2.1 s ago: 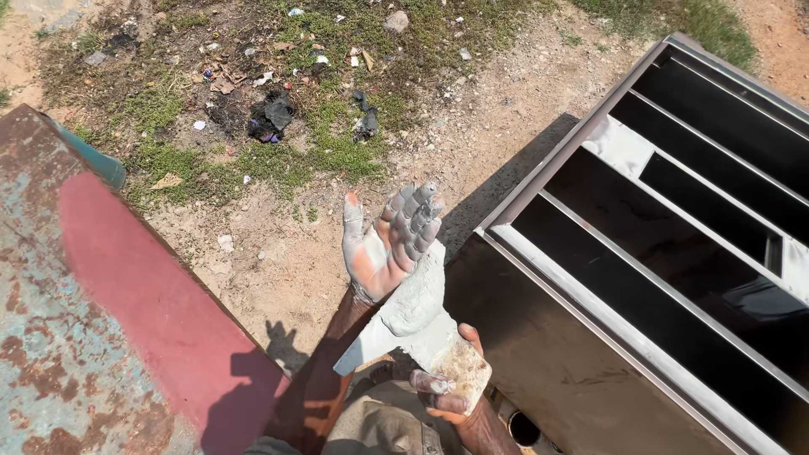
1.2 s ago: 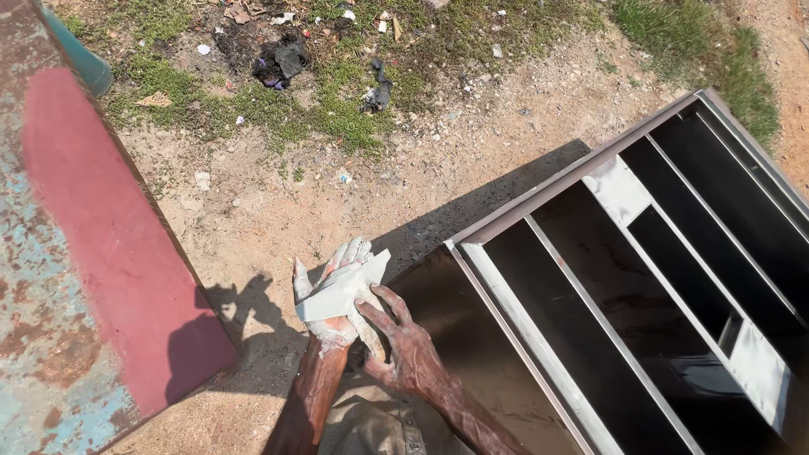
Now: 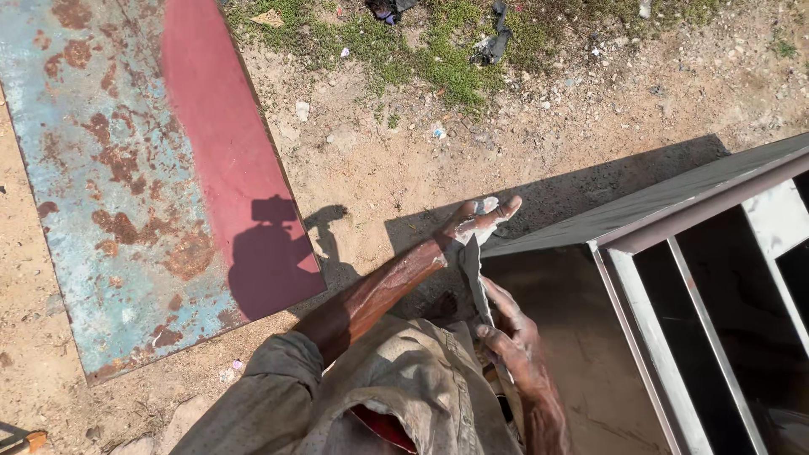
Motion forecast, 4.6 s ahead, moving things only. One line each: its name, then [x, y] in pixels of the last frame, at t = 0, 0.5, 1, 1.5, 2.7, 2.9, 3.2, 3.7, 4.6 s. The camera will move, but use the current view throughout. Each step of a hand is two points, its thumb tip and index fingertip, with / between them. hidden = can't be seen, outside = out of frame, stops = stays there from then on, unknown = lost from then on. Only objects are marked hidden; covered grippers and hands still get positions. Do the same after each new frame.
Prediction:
T-shaped putty scraper: [478, 284] [700, 322] [674, 280] [649, 274] [677, 268] [671, 266] [687, 282] [669, 259] [684, 263]
left hand: [513, 201]/[515, 209] [460, 194]/[475, 209] [478, 210]/[491, 225] [475, 200]/[491, 216] [474, 193]/[492, 208] [472, 191]/[490, 205] [473, 187]/[491, 200] [472, 189]/[489, 203] [465, 187]/[482, 202]
right hand: [488, 330]/[491, 284] [675, 370]/[678, 325] [686, 323]/[697, 281] [669, 318]/[664, 273] [703, 317]/[693, 269] [697, 315]/[689, 267] [710, 332]/[699, 280] [701, 311]/[684, 261] [737, 311]/[706, 262]

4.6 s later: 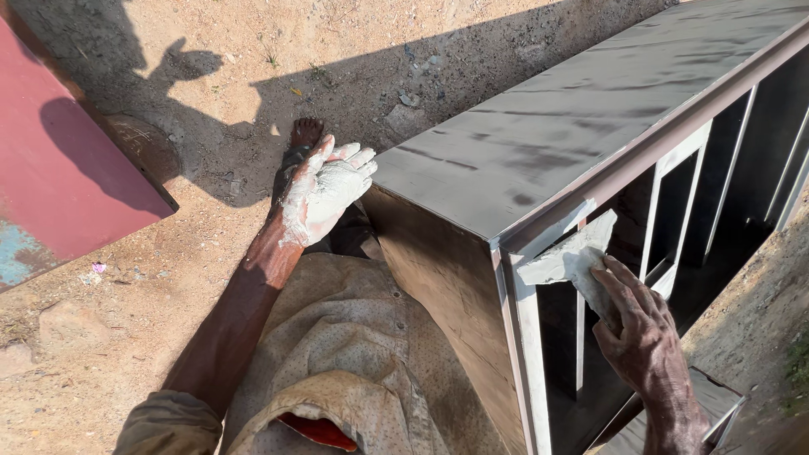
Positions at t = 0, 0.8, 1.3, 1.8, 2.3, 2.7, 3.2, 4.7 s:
T-shaped putty scraper: [579, 260] [535, 260] [597, 276] [583, 253] [602, 256] [576, 246] [570, 240] [525, 306]
left hand: [325, 140]/[359, 147] [297, 131]/[338, 137] [335, 135]/[367, 143] [327, 135]/[361, 143] [336, 133]/[370, 141] [325, 133]/[358, 140] [312, 124]/[349, 132] [609, 219]/[683, 216]
right hand: [606, 324]/[600, 272] [567, 316]/[553, 262] [618, 337]/[621, 290] [591, 305]/[598, 263] [610, 309]/[619, 265] [591, 302]/[594, 256] [604, 292]/[596, 241] [491, 361]/[545, 316]

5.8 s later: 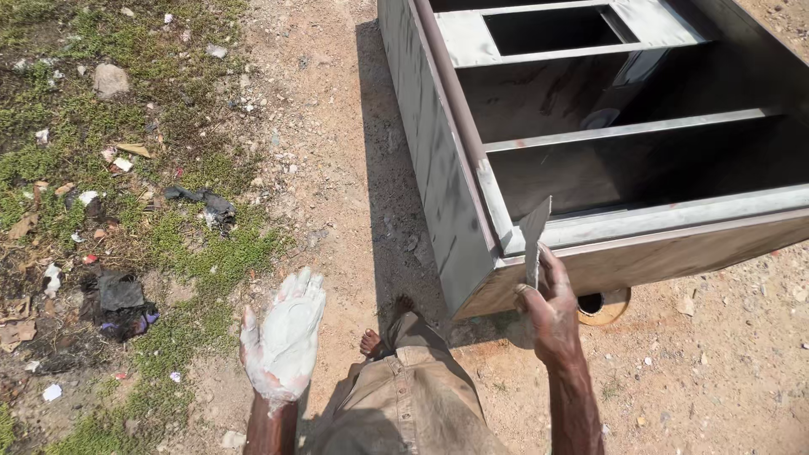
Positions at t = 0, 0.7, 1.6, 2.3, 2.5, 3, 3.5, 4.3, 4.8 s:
T-shaped putty scraper: [533, 240] [477, 132] [426, 162] [476, 130] [496, 169] [435, 109] [427, 167] [379, 69] [379, 92]
left hand: [242, 309]/[290, 277] [272, 69]/[331, 78] outside/[505, 35] outside/[500, 9] outside/[501, 8] outside/[501, 37] [518, 7]/[512, 68] outside/[444, 5] outside/[366, 9]
right hand: [523, 288]/[542, 247] [467, 159]/[473, 143] [411, 141]/[428, 168] [455, 109]/[468, 132] [473, 148]/[487, 171] [399, 96]/[421, 99] [399, 170]/[403, 174] [404, 97]/[370, 60] [407, 119]/[369, 101]

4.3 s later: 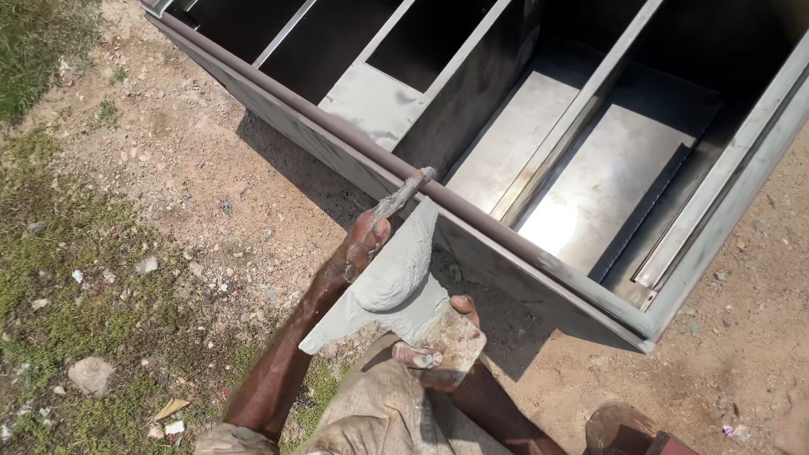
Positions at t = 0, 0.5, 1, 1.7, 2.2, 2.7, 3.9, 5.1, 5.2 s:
T-shaped putty scraper: [407, 301] [435, 330] [415, 351] [461, 344] [565, 222] [569, 230] [566, 235] [549, 258] [551, 253]
left hand: [353, 192]/[400, 175] [270, 304]/[351, 270] [343, 361]/[368, 307] [344, 343]/[361, 312] [391, 418]/[399, 381] [418, 397]/[427, 368] [426, 399]/[435, 364] [425, 413]/[434, 378] [425, 412]/[435, 376]
right hand: [453, 303]/[395, 306] [495, 345]/[433, 345] [471, 390]/[428, 353] [506, 365]/[463, 343] [620, 210]/[568, 217] [607, 205]/[570, 222] [608, 208]/[567, 229] [582, 227]/[550, 251] [581, 220]/[551, 246]

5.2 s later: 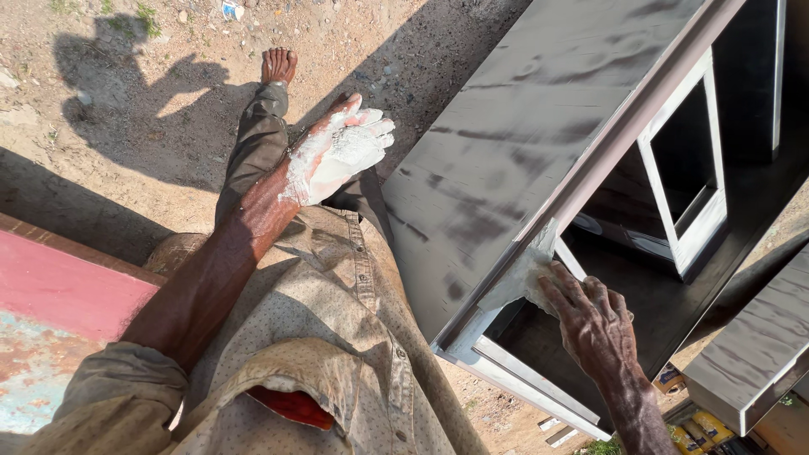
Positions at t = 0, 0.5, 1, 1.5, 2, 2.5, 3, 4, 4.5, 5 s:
T-shaped putty scraper: [526, 276] [579, 259] [560, 261] [569, 255] [569, 227] [564, 223] [609, 211] [613, 214] [604, 186] [595, 183]
left hand: [350, 103]/[380, 119] [369, 102]/[395, 114] [374, 104]/[393, 108] [373, 101]/[399, 114] [359, 84]/[389, 103] [356, 84]/[385, 103] [385, 84]/[408, 99] [388, 75]/[412, 89] [369, 69]/[391, 80] [372, 67]/[395, 85]
right hand: [568, 309]/[544, 281] [594, 302]/[597, 264] [584, 293]/[578, 263] [597, 288]/[586, 257] [611, 255]/[589, 230] [609, 252]/[585, 226] [623, 246]/[631, 212] [639, 248]/[631, 216] [649, 212]/[623, 186] [639, 209]/[615, 185]

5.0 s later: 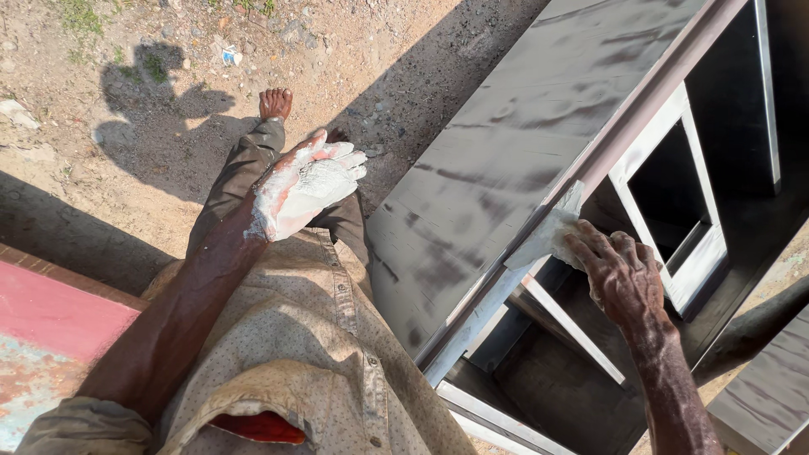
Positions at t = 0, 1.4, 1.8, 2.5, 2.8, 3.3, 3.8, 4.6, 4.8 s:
T-shaped putty scraper: [552, 235] [595, 235] [585, 212] [586, 201] [583, 202] [672, 231] [465, 200] [662, 179] [773, 281]
left hand: [316, 138]/[343, 150] [338, 140]/[368, 148] [340, 133]/[369, 145] [316, 122]/[351, 135] [315, 117]/[349, 131] [387, 122]/[416, 130] [458, 36]/[523, 85] outside outside
right hand: [595, 263]/[570, 238] [623, 264]/[611, 234] [619, 246]/[606, 213] [635, 231]/[607, 203] [632, 225]/[604, 201] [680, 279]/[689, 234] [432, 261]/[488, 218] [633, 209]/[629, 163] [760, 277]/[753, 279]

